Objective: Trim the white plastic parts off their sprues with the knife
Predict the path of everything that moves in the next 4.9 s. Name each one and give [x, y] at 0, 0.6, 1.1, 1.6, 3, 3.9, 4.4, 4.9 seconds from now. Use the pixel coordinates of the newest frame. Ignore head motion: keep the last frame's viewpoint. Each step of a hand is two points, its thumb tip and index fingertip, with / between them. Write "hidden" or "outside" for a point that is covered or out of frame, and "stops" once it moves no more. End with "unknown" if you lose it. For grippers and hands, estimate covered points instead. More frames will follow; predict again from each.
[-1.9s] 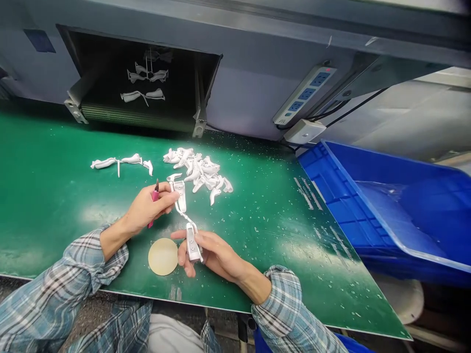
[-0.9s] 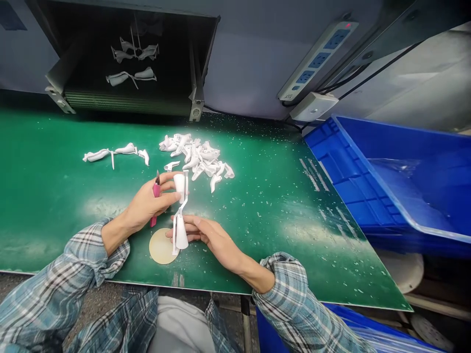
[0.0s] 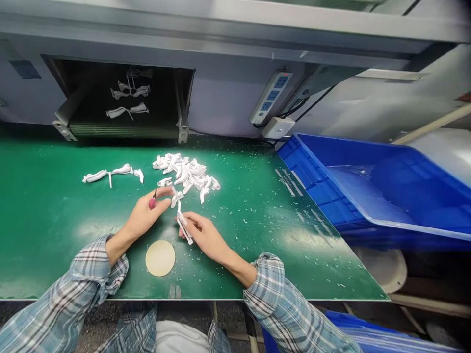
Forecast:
pink utility knife: [153, 202] [121, 198] [95, 206] [124, 209] [148, 204] [143, 197] [139, 209] [119, 215]
white plastic sprue with parts: [179, 209] [134, 211] [89, 200] [123, 217] [147, 222] [142, 218] [144, 223] [117, 213]
white plastic sprue with parts: [110, 173] [110, 173] [105, 174] [161, 205] [174, 215] [173, 208] [157, 220] [129, 211]
left hand: [172, 201]/[175, 192] [140, 188]/[146, 199] [77, 167]/[91, 187] [138, 185]/[146, 190] [172, 198]/[168, 185] [164, 195]/[166, 189] [162, 199]/[167, 202] [123, 176]/[132, 195]
right hand: [180, 219]/[174, 223] [182, 194]/[179, 189] [119, 171]/[115, 171] [169, 204]/[158, 208] [171, 229]/[171, 227] [176, 217]/[171, 220] [170, 200]/[165, 199] [151, 139]/[145, 131]

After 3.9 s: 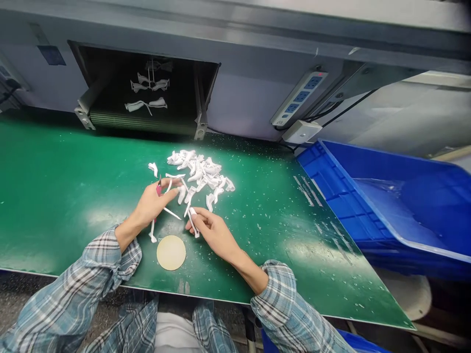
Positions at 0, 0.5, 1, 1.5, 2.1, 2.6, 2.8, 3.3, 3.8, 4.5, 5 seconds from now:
pink utility knife: [159, 190] [157, 202] [134, 206] [129, 202] [156, 211] [158, 209] [156, 210] [155, 195] [174, 186] [152, 191] [119, 202]
white plastic sprue with parts: [156, 211] [160, 216] [132, 204] [125, 199] [152, 215] [153, 215] [152, 215] [151, 213] [156, 215] [162, 200] [119, 195]
white plastic sprue with parts: [188, 205] [173, 215] [145, 203] [136, 198] [162, 223] [163, 224] [161, 224] [157, 221] hidden hidden hidden
white plastic sprue with parts: [146, 104] [146, 104] [146, 104] [149, 96] [181, 209] [183, 213] [185, 210] [179, 208] [188, 199] [171, 199] hidden
left hand: [180, 191]/[182, 185] [180, 195]/[184, 198] [141, 168]/[148, 187] [134, 164]/[141, 181] [171, 181]/[185, 187] [173, 185]/[186, 190] [175, 185]/[183, 195] [182, 197]/[179, 182] [186, 196]/[188, 186] [176, 179]/[176, 183] [123, 163]/[126, 182]
right hand: [191, 214]/[185, 216] [185, 196]/[179, 195] [169, 132]/[164, 124] [162, 107]/[157, 104] [193, 210]/[176, 218] [193, 221]/[175, 223] [184, 225]/[177, 219] [187, 218]/[171, 223] [193, 212]/[181, 209] [181, 184]/[175, 185] [171, 120]/[167, 114]

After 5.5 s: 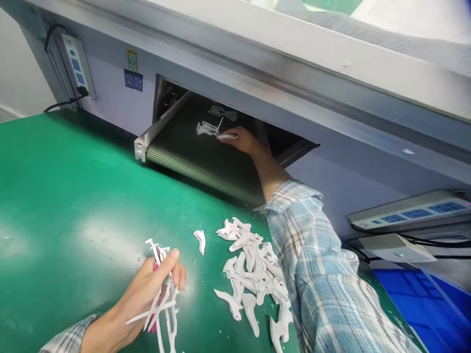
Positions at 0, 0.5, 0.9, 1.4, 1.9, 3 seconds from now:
pink utility knife: [155, 299] [143, 320] outside outside outside outside
white plastic sprue with parts: [159, 302] [141, 316] outside outside outside outside
white plastic sprue with parts: [208, 151] [193, 178] [152, 254] outside outside outside
white plastic sprue with parts: [205, 148] [188, 164] [147, 222] [148, 250] stops
left hand: [182, 254]/[174, 283] [163, 257]/[152, 281] [118, 299]/[103, 332] outside outside outside

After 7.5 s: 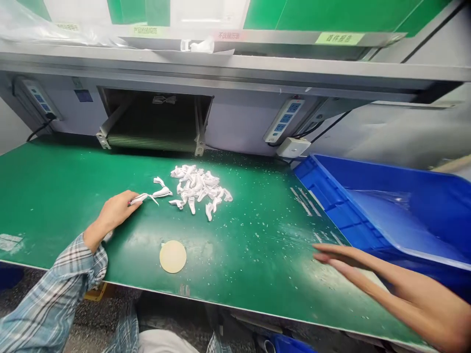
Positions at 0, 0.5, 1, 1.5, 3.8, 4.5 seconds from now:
pink utility knife: hidden [136, 223] [159, 212] [169, 214] hidden [177, 202]
white plastic sprue with parts: [152, 196] [185, 224] [192, 238] [193, 228] hidden hidden
left hand: [141, 201]/[141, 199] [165, 204]/[176, 205] [181, 202]/[183, 205] [189, 210]/[188, 197] [179, 217]/[182, 214] [187, 213]/[187, 201]
right hand: [311, 266]/[292, 246] [190, 237]/[184, 236] [197, 236]/[172, 243] [183, 239]/[183, 235] [381, 257]/[376, 271] [189, 213]/[186, 207]

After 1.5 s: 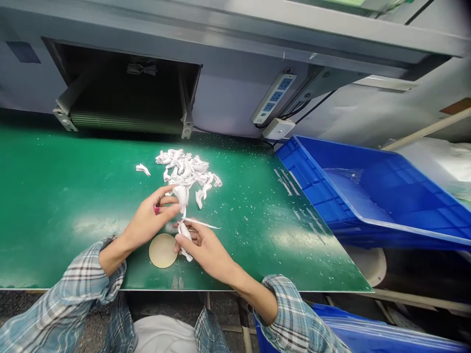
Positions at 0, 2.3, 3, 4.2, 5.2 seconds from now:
pink utility knife: [157, 209] hidden [166, 194] [174, 213] [159, 205]
white plastic part: hidden [188, 204] [183, 203] [188, 214] [182, 210]
left hand: [180, 202]/[177, 187] [169, 210]/[172, 205] [178, 206]/[176, 192] [182, 214]/[170, 222] [174, 201]/[172, 205]
right hand: [175, 236]/[174, 230] [354, 229]/[346, 240] [180, 206]/[176, 199] [188, 209]/[184, 202] [178, 213]/[176, 199]

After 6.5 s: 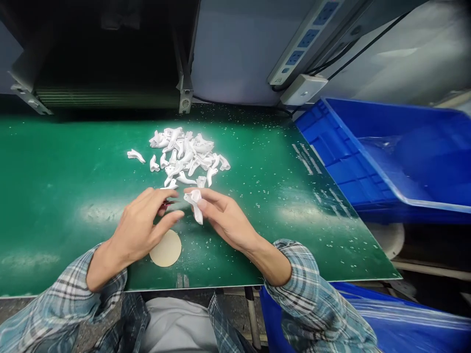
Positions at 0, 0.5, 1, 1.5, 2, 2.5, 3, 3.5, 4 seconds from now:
pink utility knife: [165, 205] [179, 212] [177, 210] [165, 211] [170, 202] [173, 207] [170, 222] [157, 193] [155, 217]
white plastic part: [195, 204] [199, 201] [197, 201] [189, 200] [190, 205] [189, 207] [189, 216] [212, 196] [207, 203]
white plastic part: [169, 187] [169, 187] [169, 187] [169, 187] [169, 187] [169, 187] [169, 187] [170, 187] [194, 196]
left hand: [178, 210]/[177, 200] [181, 217]/[189, 209] [180, 214]/[184, 206] [179, 208]/[175, 200] [165, 202]/[169, 198] [190, 222]/[171, 210] [190, 232]/[169, 236] [166, 193]/[163, 191] [182, 213]/[178, 211]
right hand: [195, 201]/[184, 194] [202, 196]/[186, 188] [200, 194]/[187, 190] [195, 203]/[189, 190] [194, 204]/[183, 201] [196, 205]/[182, 203] [193, 214]/[184, 210] [196, 198]/[195, 200] [187, 203]/[192, 199]

